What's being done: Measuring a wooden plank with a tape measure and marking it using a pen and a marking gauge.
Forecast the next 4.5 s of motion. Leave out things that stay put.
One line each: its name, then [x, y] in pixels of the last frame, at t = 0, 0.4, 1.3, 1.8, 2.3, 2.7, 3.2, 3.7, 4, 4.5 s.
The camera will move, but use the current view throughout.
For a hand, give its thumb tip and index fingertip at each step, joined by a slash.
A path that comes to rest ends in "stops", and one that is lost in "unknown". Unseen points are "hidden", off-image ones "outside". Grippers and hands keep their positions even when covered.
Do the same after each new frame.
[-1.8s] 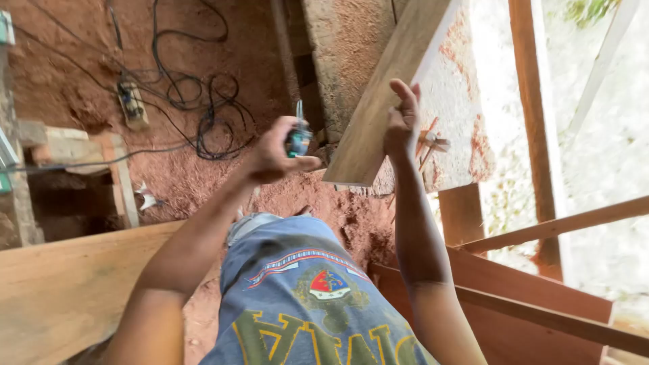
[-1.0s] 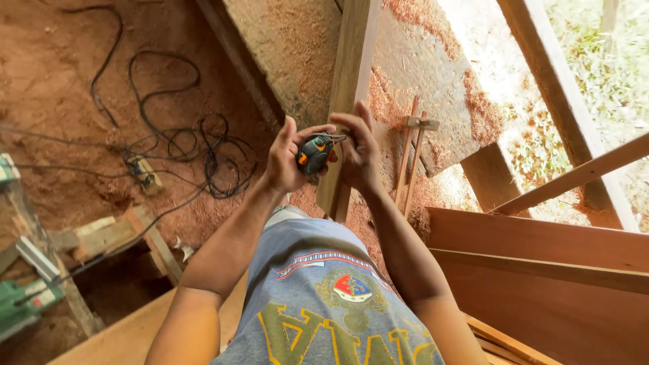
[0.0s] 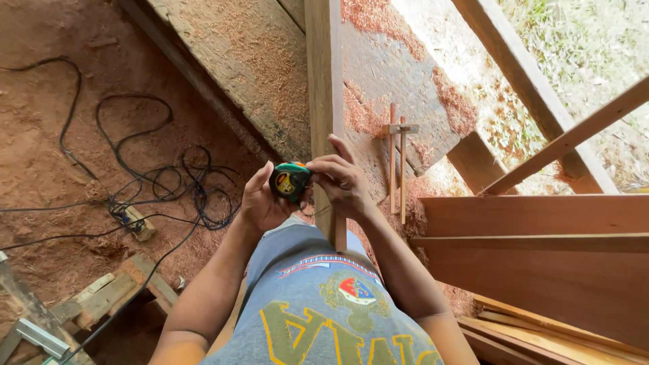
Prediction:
green and orange tape measure: [290, 181] [284, 189] [308, 145] [317, 160] [320, 156] [320, 142] [340, 202] [314, 204] [243, 195] [242, 198]
long wooden plank: [324, 106] [324, 106] [327, 62] [343, 76] [341, 101] [343, 133] [356, 145] stops
left hand: [267, 162]/[302, 165] [272, 189]/[298, 164] [318, 142]/[310, 129] [328, 161]/[325, 147] [328, 155]/[324, 140] [334, 142]/[325, 123] [345, 219]/[352, 168] [327, 211]/[331, 183] [251, 195]/[252, 191] [254, 196]/[252, 194]
right hand: [313, 178]/[309, 169] [322, 169]/[355, 131] [327, 178]/[341, 133] [332, 201]/[348, 157] [333, 185]/[347, 151] [370, 189]/[356, 177] [382, 199]/[375, 186] [406, 237]/[406, 231] [488, 211]/[481, 213] [381, 212]/[374, 207]

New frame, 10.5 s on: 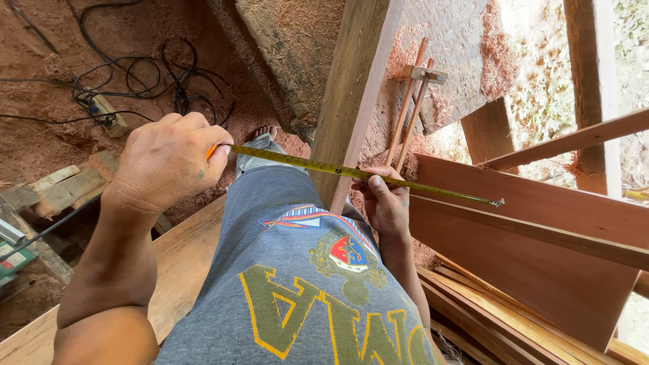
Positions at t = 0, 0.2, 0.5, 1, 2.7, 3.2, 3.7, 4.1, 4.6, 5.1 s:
green and orange tape measure: [213, 151] [211, 150] [255, 157] [271, 164] hidden hidden [98, 295] [183, 185] [265, 167] [298, 158]
long wooden plank: [357, 91] [357, 91] [357, 91] [357, 91] [357, 91] [357, 91] [357, 91] [326, 38] outside outside
white pen with black end: hidden hidden hidden hidden hidden hidden [60, 295] [159, 114] [271, 93] [317, 94]
left hand: [225, 148]/[226, 143] [223, 148]/[225, 144] [249, 164]/[259, 142] [269, 169]/[272, 163] [73, 308]/[46, 315] [66, 305]/[70, 311] [94, 285]/[82, 290] [195, 184]/[172, 155] [282, 168]/[268, 132] [315, 166]/[302, 123]
right hand: [376, 177]/[370, 171] [375, 178]/[369, 171] [369, 179]/[363, 171] [313, 203]/[330, 153] unknown

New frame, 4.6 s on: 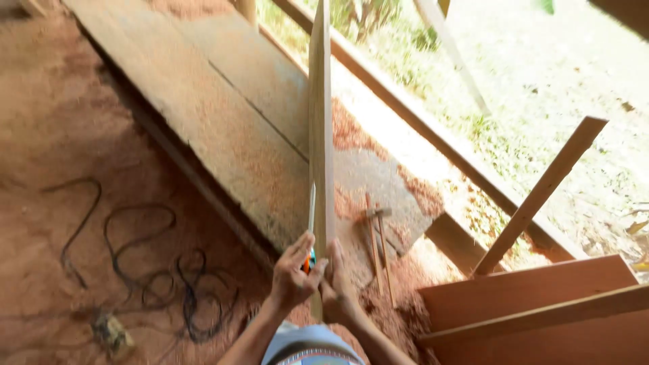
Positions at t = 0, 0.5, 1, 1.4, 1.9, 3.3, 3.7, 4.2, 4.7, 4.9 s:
green and orange tape measure: [308, 263] [330, 259] [324, 270] [325, 271] [322, 266] [281, 258] [283, 258] [282, 258] [273, 257] [274, 257]
long wooden plank: [321, 162] [325, 130] [324, 158] [323, 159] [332, 160] [337, 215] stops
white pen with black end: [311, 209] [339, 211] [342, 218] [347, 222] [374, 285] [520, 303] [396, 285] [384, 279] stops
left hand: [321, 262]/[310, 236] [345, 264]/[331, 233] [340, 272]/[331, 243] [341, 274]/[335, 247] [338, 273]/[324, 239] [286, 259]/[284, 254] [286, 256]/[283, 258] [284, 254]/[280, 257] [276, 252]/[273, 254] [276, 253]/[274, 255]
right hand: [324, 277]/[336, 244] [341, 270]/[346, 244] [360, 266]/[375, 245] [352, 234]/[346, 214] [363, 278]/[360, 269] [496, 277]/[496, 270] [387, 266]/[380, 258] [369, 262]/[364, 257] [372, 264]/[367, 260] [371, 264]/[368, 260]

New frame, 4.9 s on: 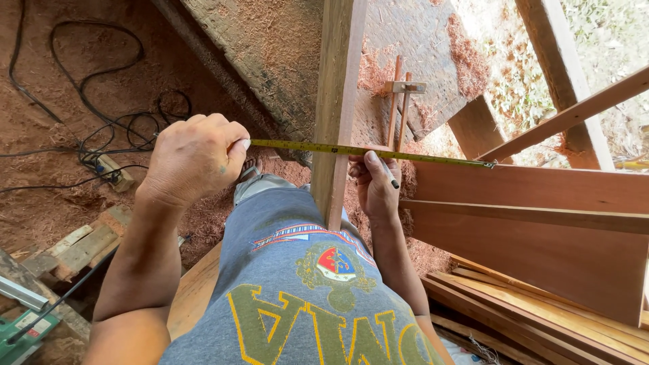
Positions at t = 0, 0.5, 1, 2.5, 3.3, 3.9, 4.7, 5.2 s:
green and orange tape measure: [246, 143] [244, 144] [297, 151] [299, 160] [302, 160] [299, 164] stops
white pen with black end: [389, 174] [385, 174] [379, 178] [384, 177] [384, 176] [395, 205] [377, 182] [376, 182]
left hand: [246, 142]/[244, 143] [243, 141]/[241, 143] [291, 165]/[294, 143] [324, 155]/[319, 161] [323, 150]/[320, 157] [319, 152]/[323, 158] [323, 155]/[324, 157] [328, 159]/[325, 158]
right hand: [372, 155]/[368, 150] [370, 155]/[366, 150] [363, 158]/[360, 153] [370, 159]/[366, 155] [370, 159]/[365, 154] [407, 196]/[371, 183] [352, 170]/[353, 162] [354, 171]/[355, 162]

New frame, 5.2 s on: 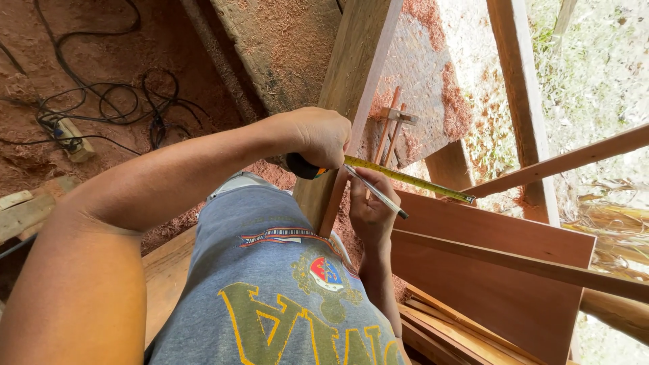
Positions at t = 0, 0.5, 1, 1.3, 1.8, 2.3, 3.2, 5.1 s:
green and orange tape measure: [306, 166] [307, 166] [308, 166] [306, 166] [304, 165] [305, 164] [217, 169] outside
white pen with black end: [376, 192] [376, 190] [375, 191] [374, 190] [402, 206] [409, 180] [464, 207] hidden
left hand: [333, 163]/[328, 162] [334, 165]/[327, 161] [334, 164]/[329, 160] [335, 165]/[328, 159] [326, 157]/[326, 158] [326, 157]/[328, 159] [257, 163]/[260, 166] [9, 326]/[46, 306]
right hand: [356, 178]/[358, 170] [354, 178]/[358, 170] [354, 179]/[357, 170] [354, 177]/[357, 169] [386, 200]/[380, 196] [399, 172]/[392, 173] [479, 191]/[481, 187] unknown

